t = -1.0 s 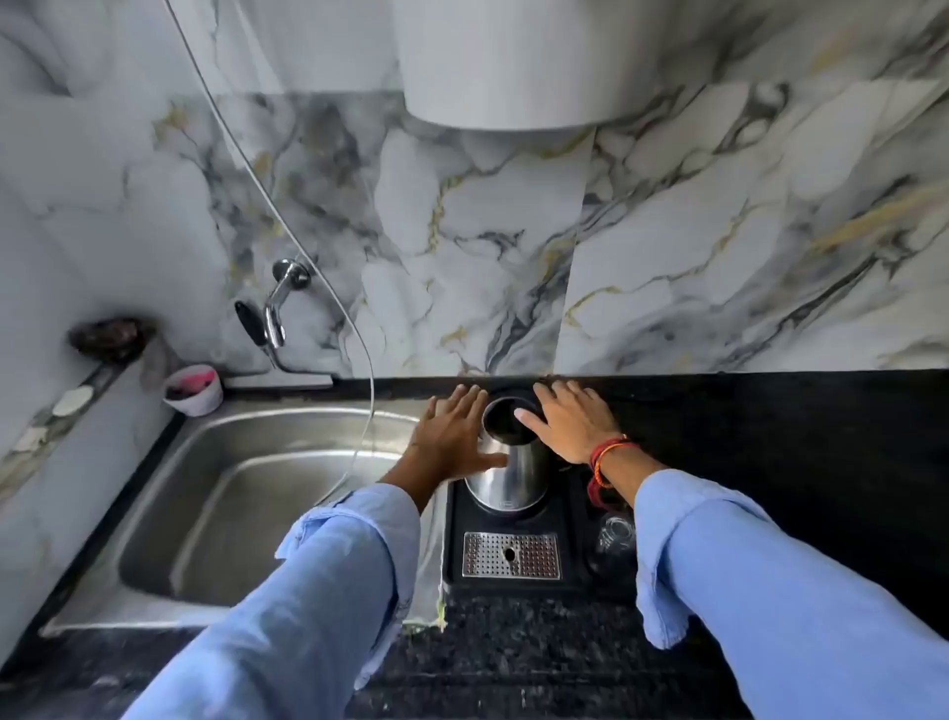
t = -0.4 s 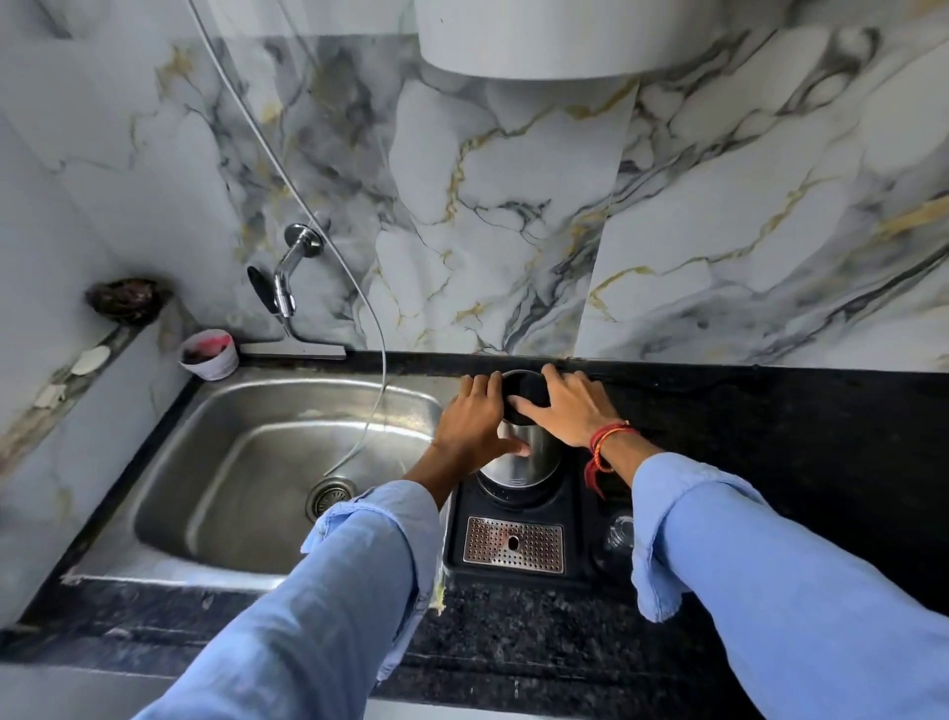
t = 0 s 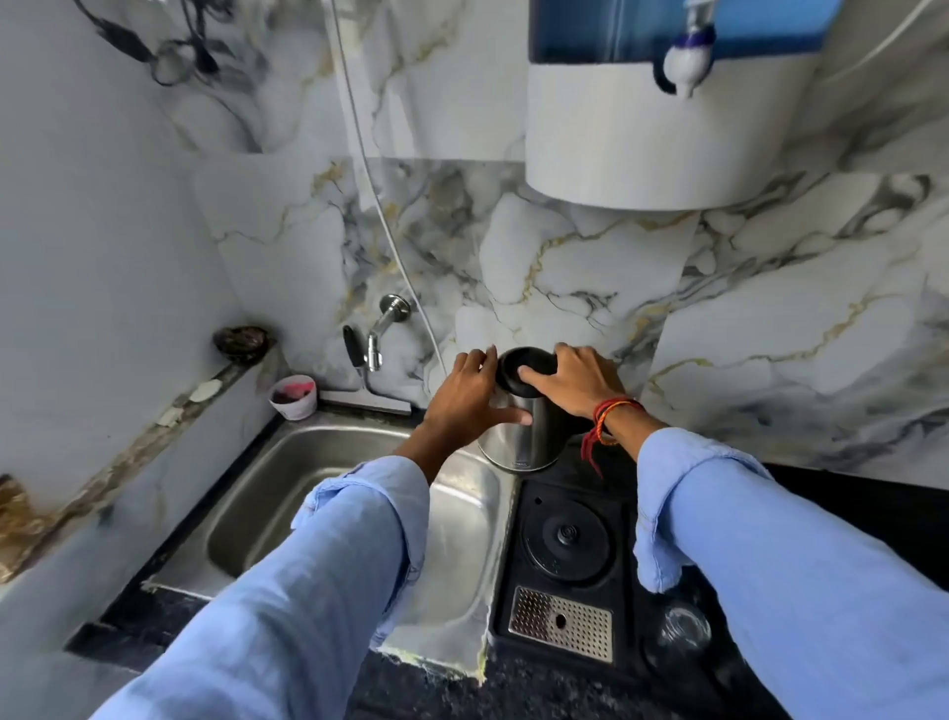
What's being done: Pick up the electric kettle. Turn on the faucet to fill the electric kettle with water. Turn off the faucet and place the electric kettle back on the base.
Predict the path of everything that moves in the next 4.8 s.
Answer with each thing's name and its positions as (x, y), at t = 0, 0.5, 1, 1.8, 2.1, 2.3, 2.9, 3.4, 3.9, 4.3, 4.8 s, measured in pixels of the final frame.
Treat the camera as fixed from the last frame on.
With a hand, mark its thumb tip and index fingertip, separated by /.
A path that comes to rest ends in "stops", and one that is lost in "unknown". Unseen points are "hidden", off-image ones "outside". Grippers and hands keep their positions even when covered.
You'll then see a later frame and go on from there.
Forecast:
stainless steel electric kettle: (526, 411) (411, 412) (352, 413) (350, 400) (353, 399) (353, 398) (352, 399) (351, 401) (351, 400) (348, 395) (360, 420)
left hand: (534, 419)/(488, 346) (409, 405)/(394, 384) (373, 348)/(355, 364) (354, 400)/(352, 364) (357, 408)/(350, 364) (357, 404)/(351, 361) (356, 407)/(351, 363) (356, 409)/(349, 364) (360, 395)/(359, 362) (379, 354)/(360, 363) (357, 352)/(371, 372)
right hand: (516, 367)/(552, 370) (450, 341)/(459, 367) (396, 361)/(403, 385) (397, 353)/(397, 373) (399, 352)/(402, 375) (402, 352)/(404, 375) (400, 354)/(401, 373) (398, 354)/(404, 376) (396, 349)/(396, 375) (394, 348)/(393, 374) (406, 355)/(412, 393)

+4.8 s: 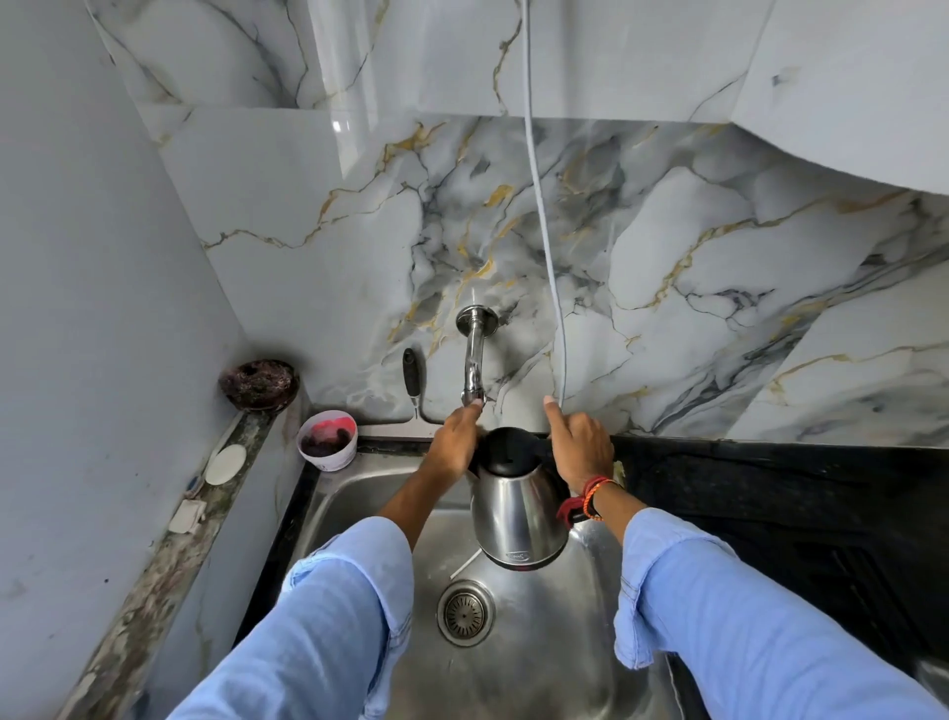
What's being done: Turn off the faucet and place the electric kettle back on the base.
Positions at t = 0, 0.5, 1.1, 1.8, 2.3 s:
stainless steel electric kettle: (516, 500) (539, 478) (589, 491) (828, 570) (838, 594)
left hand: (480, 398)/(488, 419) (568, 457)/(514, 376) (625, 505)/(564, 403) (876, 589)/(787, 482) (879, 611)/(794, 506)
right hand: (550, 398)/(558, 446) (576, 375)/(595, 425) (624, 393)/(655, 440) (855, 532)/(846, 512) (858, 571)/(832, 517)

